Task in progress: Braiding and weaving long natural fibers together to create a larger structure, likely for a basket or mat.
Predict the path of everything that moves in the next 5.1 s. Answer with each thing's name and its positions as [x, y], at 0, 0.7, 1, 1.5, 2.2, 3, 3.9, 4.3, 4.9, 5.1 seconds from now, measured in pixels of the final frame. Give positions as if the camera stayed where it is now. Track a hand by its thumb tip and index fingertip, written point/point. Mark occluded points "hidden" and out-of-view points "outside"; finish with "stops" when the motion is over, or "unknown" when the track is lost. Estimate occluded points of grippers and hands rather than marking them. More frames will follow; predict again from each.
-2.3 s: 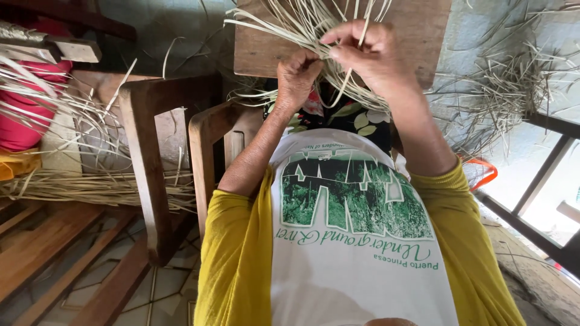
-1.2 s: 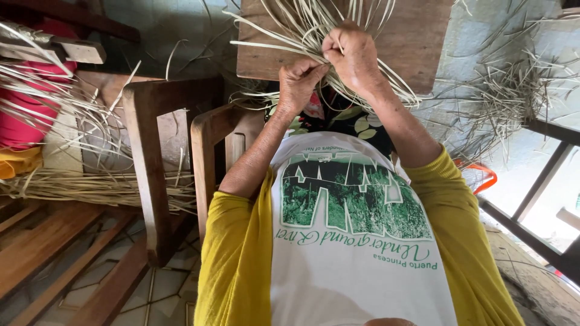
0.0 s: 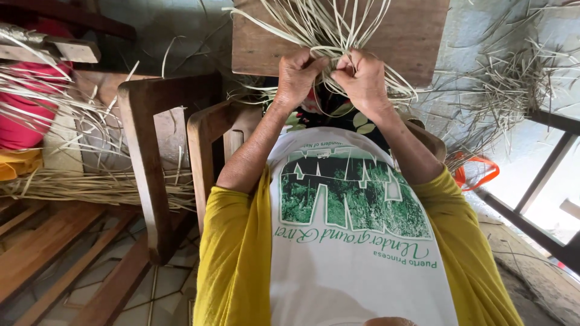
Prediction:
left hand: [328, 59]/[320, 71] [326, 62]/[324, 70] [327, 64]/[326, 71] [326, 58]/[322, 69] [319, 64]/[315, 75] [319, 63]/[325, 67] [332, 62]/[333, 64] [332, 64]/[337, 63] [329, 64]/[322, 78] [332, 66]/[331, 74]
right hand: [334, 72]/[340, 75] [334, 78]/[335, 78] [336, 61]/[325, 60] [334, 53]/[330, 47] [320, 57]/[319, 57] [327, 63]/[334, 70] [340, 67]/[345, 66] [344, 70]/[344, 71] [338, 78]/[338, 76] [337, 71]/[338, 74]

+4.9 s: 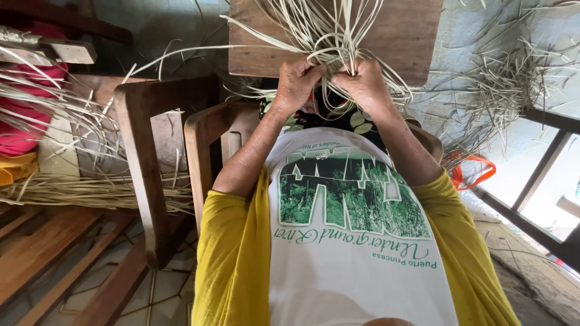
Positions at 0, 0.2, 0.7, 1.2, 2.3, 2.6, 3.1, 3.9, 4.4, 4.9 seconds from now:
left hand: [325, 65]/[318, 79] [328, 67]/[328, 74] [325, 65]/[325, 73] [321, 62]/[322, 63] [316, 67]/[315, 67] [316, 67]/[304, 49] [318, 59]/[318, 76] [329, 69]/[331, 63] [332, 66]/[329, 72] [325, 67]/[322, 75]
right hand: [334, 79]/[334, 76] [333, 72]/[334, 75] [332, 67]/[323, 63] [331, 53]/[329, 54] [327, 63]/[324, 51] [323, 63]/[320, 51] [314, 90]/[320, 87] [338, 74]/[335, 74] [336, 82]/[347, 84] [344, 87]/[354, 87]

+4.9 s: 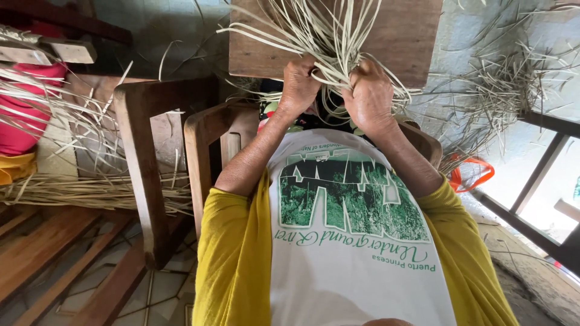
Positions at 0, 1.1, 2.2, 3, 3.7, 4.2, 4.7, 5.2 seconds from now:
partly woven bundle of pale fibers: [333, 60] [325, 51] [326, 48] [329, 57] [330, 61] [331, 64] [331, 63] [326, 54]
left hand: [324, 68]/[322, 76] [325, 62]/[331, 57] [315, 73]/[315, 52] [312, 66]/[301, 77] [328, 72]/[329, 70] [334, 75]/[332, 73] [333, 72]/[333, 73] [329, 73]/[328, 78]
right hand: [344, 88]/[353, 89] [332, 68]/[323, 64] [328, 59]/[325, 49] [324, 76]/[331, 75] [330, 76]/[336, 72] [341, 79]/[345, 80] [335, 83]/[336, 80] [336, 71]/[339, 79]

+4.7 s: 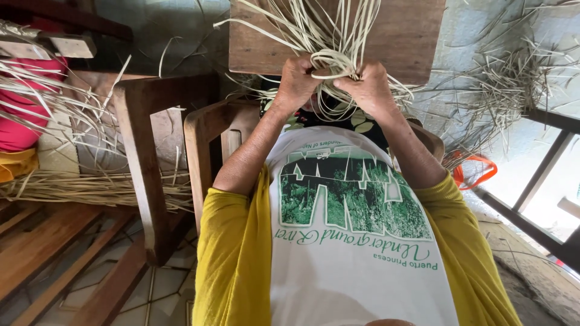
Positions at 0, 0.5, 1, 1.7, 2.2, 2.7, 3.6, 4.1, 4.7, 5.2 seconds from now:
partly woven bundle of pale fibers: [333, 60] [327, 51] [325, 52] [322, 52] [324, 53] [322, 50] [331, 58] [335, 57] stops
left hand: [334, 69]/[334, 70] [331, 70]/[330, 75] [328, 69]/[330, 73] [315, 71]/[316, 75] [320, 63]/[324, 54] [328, 66]/[328, 64] [320, 61]/[324, 72] [333, 65]/[335, 66] [332, 66]/[334, 72] [332, 65]/[338, 64]
right hand: [336, 80]/[338, 77] [337, 68]/[341, 76] [340, 73]/[346, 85] [328, 57]/[324, 56] [320, 58]/[324, 59] [321, 51]/[322, 53] [329, 83]/[337, 92] [348, 66]/[349, 72] [342, 73]/[345, 79] [341, 75]/[343, 79]

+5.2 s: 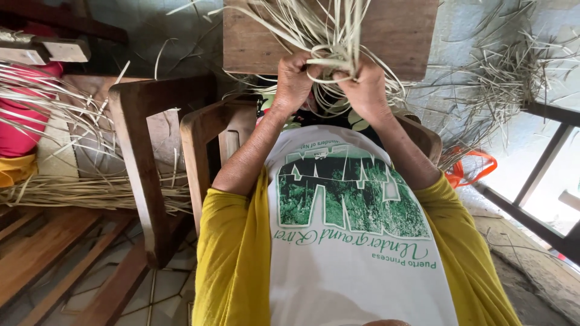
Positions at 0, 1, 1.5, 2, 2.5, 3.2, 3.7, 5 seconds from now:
partly woven bundle of pale fibers: [331, 56] [323, 54] [319, 50] [313, 49] [312, 50] [310, 48] [312, 47] [318, 48]
left hand: [326, 62]/[332, 61] [330, 64]/[328, 65] [328, 65]/[327, 63] [326, 66]/[311, 40] [326, 70]/[324, 64] [323, 66]/[321, 71] [323, 68]/[324, 69] [328, 68]/[333, 62]
right hand: [336, 72]/[339, 76] [331, 68]/[325, 62] [327, 59]/[337, 54] [323, 61]/[324, 54] [321, 63]/[329, 58] [318, 54]/[322, 56] [319, 51]/[329, 55] [323, 42]/[326, 44]

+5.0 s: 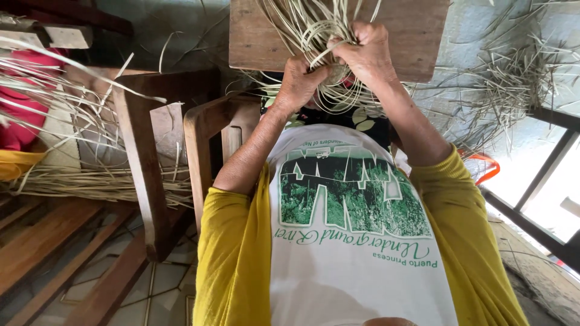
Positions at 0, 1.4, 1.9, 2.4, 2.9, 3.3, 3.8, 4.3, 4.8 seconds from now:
partly woven bundle of pale fibers: [324, 47] [333, 50] [335, 53] [335, 54] [334, 54] [333, 54] [334, 54] [334, 52] [342, 54]
left hand: [334, 67]/[340, 62] [327, 57]/[324, 63] [330, 60]/[319, 66] [333, 59]/[330, 59] [326, 61]/[325, 62] [324, 62]/[327, 57] [330, 63]/[332, 59] [328, 64]/[329, 59] [335, 62]/[336, 54]
right hand: [330, 41]/[333, 43] [332, 66]/[344, 47] [331, 69]/[340, 51] [329, 66]/[338, 51] [329, 69]/[335, 57] [328, 66]/[337, 50] [328, 66]/[341, 50] [331, 63]/[339, 54] [359, 68]/[367, 54]

